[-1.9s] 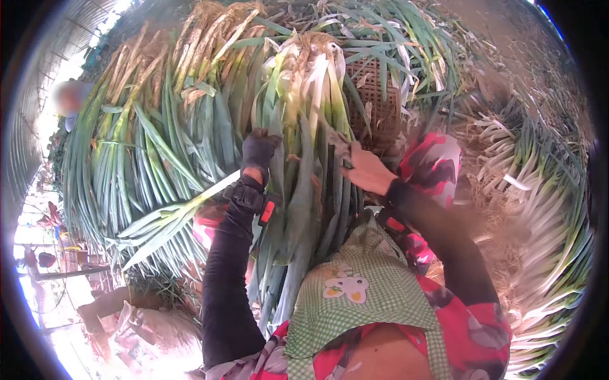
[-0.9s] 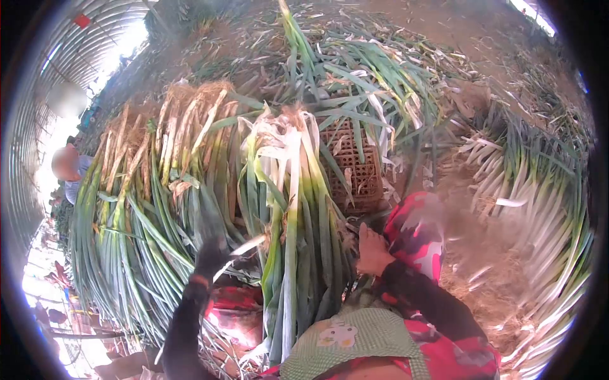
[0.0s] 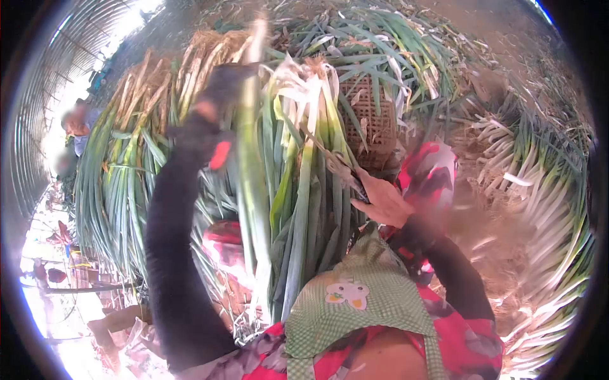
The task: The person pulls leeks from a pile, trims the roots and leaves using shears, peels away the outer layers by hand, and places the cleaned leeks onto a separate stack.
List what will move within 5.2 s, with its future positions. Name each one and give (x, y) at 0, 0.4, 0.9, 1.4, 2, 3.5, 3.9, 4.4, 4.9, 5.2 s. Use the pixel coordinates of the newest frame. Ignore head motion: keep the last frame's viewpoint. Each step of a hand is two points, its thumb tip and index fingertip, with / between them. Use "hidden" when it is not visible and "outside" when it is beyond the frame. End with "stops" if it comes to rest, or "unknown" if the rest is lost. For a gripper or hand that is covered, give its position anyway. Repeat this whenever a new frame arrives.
metal trimming tool: (341, 172) (338, 180) (346, 188) (352, 164) (333, 176) (324, 154) (323, 154) (342, 187) (345, 180) (339, 154)
white-stemmed leek: (247, 128) (306, 150) (308, 144) (322, 141) (296, 138) (301, 145) (301, 145) hidden hidden hidden
leek with a jutting leaf: hidden hidden hidden hidden hidden (137, 143) (228, 134) (306, 151) (315, 155) (315, 150)
left hand: (244, 83)/(246, 80) (287, 179)/(281, 172) (295, 184)/(290, 179) (312, 175)/(296, 165) (298, 150)/(294, 145) (142, 152)/(133, 148) (226, 159)/(227, 149) (302, 177)/(289, 167) (315, 173)/(310, 158) (310, 174)/(307, 158)
right hand: (358, 196)/(366, 166) (350, 211)/(357, 186) (351, 216)/(365, 196) (349, 188)/(366, 172) (345, 196)/(356, 172) (327, 180)/(336, 154) (329, 186)/(339, 161) (353, 219)/(366, 194) (348, 206)/(361, 189) (341, 179)/(355, 164)

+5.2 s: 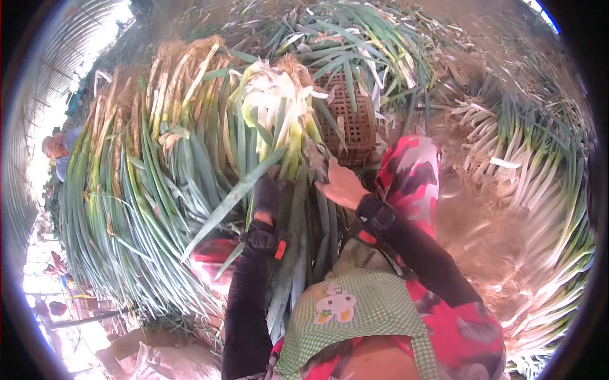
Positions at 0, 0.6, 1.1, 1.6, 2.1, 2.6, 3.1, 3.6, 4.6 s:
metal trimming tool: (317, 160) (307, 100) (331, 159) (326, 139) (326, 159) (326, 181) (325, 206) (313, 183) (300, 141)
leek with a jutting leaf: (292, 157) (296, 149) (291, 157) (305, 149) stops
leek with a withered leaf: hidden hidden hidden hidden (134, 161) (146, 153) (279, 170) (280, 169) (286, 167)
left hand: (289, 183)/(284, 167) (293, 182)/(287, 171) (281, 193)/(273, 180) (285, 187)/(287, 184) (146, 170)/(130, 171) (160, 177)/(155, 171) (276, 193)/(269, 185) (278, 192)/(272, 188) (293, 193)/(281, 182)
right hand: (321, 185)/(335, 168) (311, 118)/(319, 111) (331, 181)/(347, 162) (334, 148)/(340, 139) (322, 162)/(326, 139) (317, 171)/(321, 143) (339, 234)/(342, 204) (329, 202)/(332, 185) (312, 158)/(318, 144)

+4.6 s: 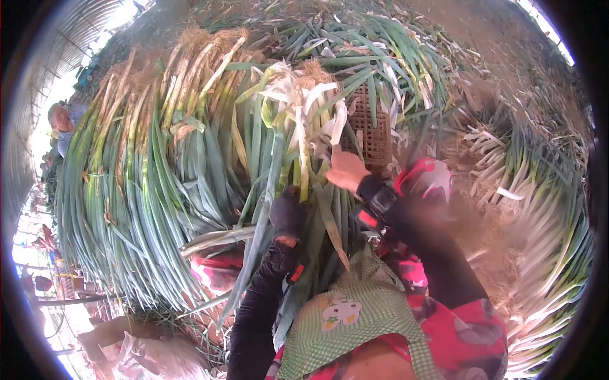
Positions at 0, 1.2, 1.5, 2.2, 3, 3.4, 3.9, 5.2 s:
metal trimming tool: (323, 152) (335, 195) (319, 164) (311, 147) (318, 179) (325, 165) (261, 210) (336, 189)
leek with a withered leaf: (304, 176) (308, 182) (306, 180) (298, 179) (268, 168) (268, 168) (268, 168) (304, 170)
thin leek: hidden hidden hidden hidden (158, 129) (183, 132) (215, 206) (271, 168)
left hand: (309, 203)/(298, 191) (316, 202)/(302, 187) (314, 203)/(301, 186) (301, 201)/(295, 184) (167, 155)/(146, 155) (200, 185)/(198, 176) (220, 288)/(220, 278) (307, 194)/(298, 187)
right hand: (333, 170)/(340, 157) (347, 220)/(354, 202) (336, 182)/(340, 165) (324, 168)/(330, 151) (326, 204)/(333, 175) (325, 196)/(332, 165) (283, 238)/(283, 213) (340, 218)/(352, 198)

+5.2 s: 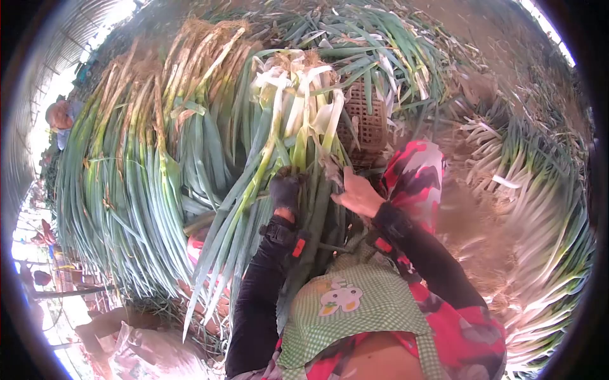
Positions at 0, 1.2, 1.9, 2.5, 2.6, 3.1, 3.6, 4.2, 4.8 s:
metal trimming tool: (331, 169) (323, 129) (318, 109) (303, 156) (312, 151) (306, 177) (357, 181) (335, 188) (321, 173)
leek with a withered leaf: (300, 152) (297, 150) (285, 156) (276, 170) (276, 170) (276, 170) hidden hidden hidden
thick brown-skinned leek: (164, 161) (164, 161) (164, 161) (162, 157) (165, 158) (164, 143) (319, 166) (281, 138) (291, 144)
left hand: (303, 175)/(294, 168) (298, 182)/(290, 170) (287, 186)/(283, 179) (177, 175)/(162, 172) (176, 183)/(159, 176) (173, 168)/(165, 164) (311, 196)/(294, 176) (286, 170)/(269, 161) (288, 168)/(282, 158)
right hand: (335, 197)/(346, 178) (329, 155)/(340, 138) (321, 128)/(334, 114) (314, 173)/(312, 147) (314, 181)/(315, 152) (322, 203)/(323, 171) (357, 207)/(368, 184) (340, 224)/(347, 201) (326, 205)/(336, 185)

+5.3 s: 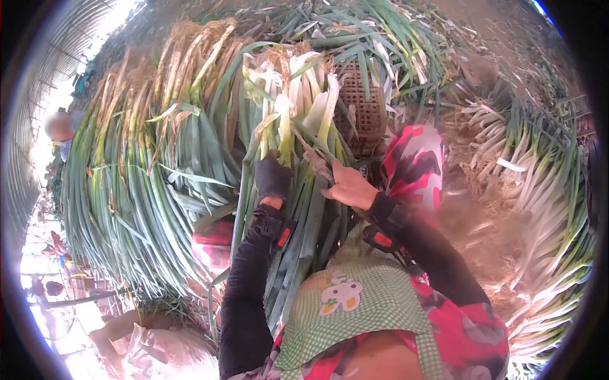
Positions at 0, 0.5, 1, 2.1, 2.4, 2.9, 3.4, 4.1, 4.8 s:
metal trimming tool: (318, 164) (302, 116) (300, 105) (312, 131) (318, 115) hidden hidden hidden (281, 162)
thick brown-skinned leek: (285, 144) (285, 139) (282, 138) (296, 152) (306, 173) (268, 168) (268, 168) (268, 168) hidden
thick pale-green leek: hidden hidden hidden hidden hidden (131, 153) (132, 154) (134, 162) (199, 184)
slender brown-stained leek: hidden hidden hidden hidden hidden hidden hidden (127, 171) (200, 175)
left hand: (282, 163)/(278, 152) (285, 165)/(280, 156) (278, 166)/(274, 155) (296, 178)/(288, 161) (297, 195)/(291, 180) (140, 162)/(126, 159) (156, 170)/(131, 169) (152, 184)/(143, 185) (271, 254)/(256, 239)
right hand: (324, 195)/(336, 174) (308, 132)/(318, 121) (308, 127)/(316, 114) (317, 153)/(329, 138) (317, 133)/(324, 116) (311, 141)/(315, 119) (308, 147)/(309, 118) (314, 145)/(316, 109) (284, 190)/(286, 160)

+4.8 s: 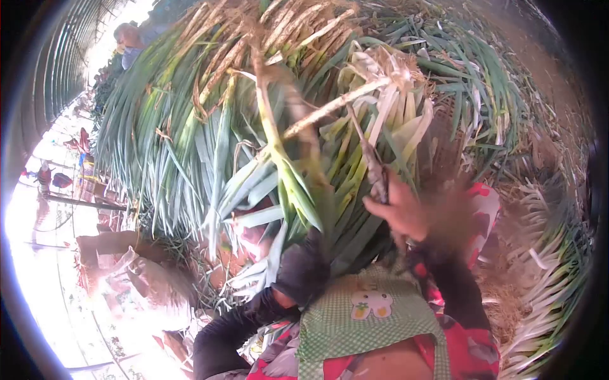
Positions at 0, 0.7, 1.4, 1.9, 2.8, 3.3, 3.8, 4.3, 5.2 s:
metal trimming tool: (375, 171) (373, 184) (422, 225) (412, 236) (415, 131) (423, 152) (390, 213) (423, 211) (400, 149)
thick pale-green leek: (278, 152) (298, 152) (397, 172) (394, 163) (390, 165) (395, 175) (404, 192) stops
slender brown-stained leek: (278, 142) (259, 170) stops
leek with ragged brown skin: (319, 185) (335, 180) (335, 180) (335, 180) (335, 180) (335, 180) (329, 197) (370, 192) (374, 156)
left hand: (318, 250)/(311, 229) (322, 180)/(304, 170) (394, 203)/(385, 179) (396, 192)/(381, 174) (389, 193)/(381, 179) (396, 203)/(386, 194) (332, 210)/(315, 195) (357, 207)/(367, 204) (372, 171)/(364, 159)
right hand: (369, 199)/(378, 171) (374, 213)/(389, 190) (418, 250)/(436, 231) (408, 260)/(429, 232) (413, 147)/(424, 141) (412, 170)/(421, 160) (387, 244)/(400, 222) (416, 241)/(434, 216) (396, 169)/(411, 158)

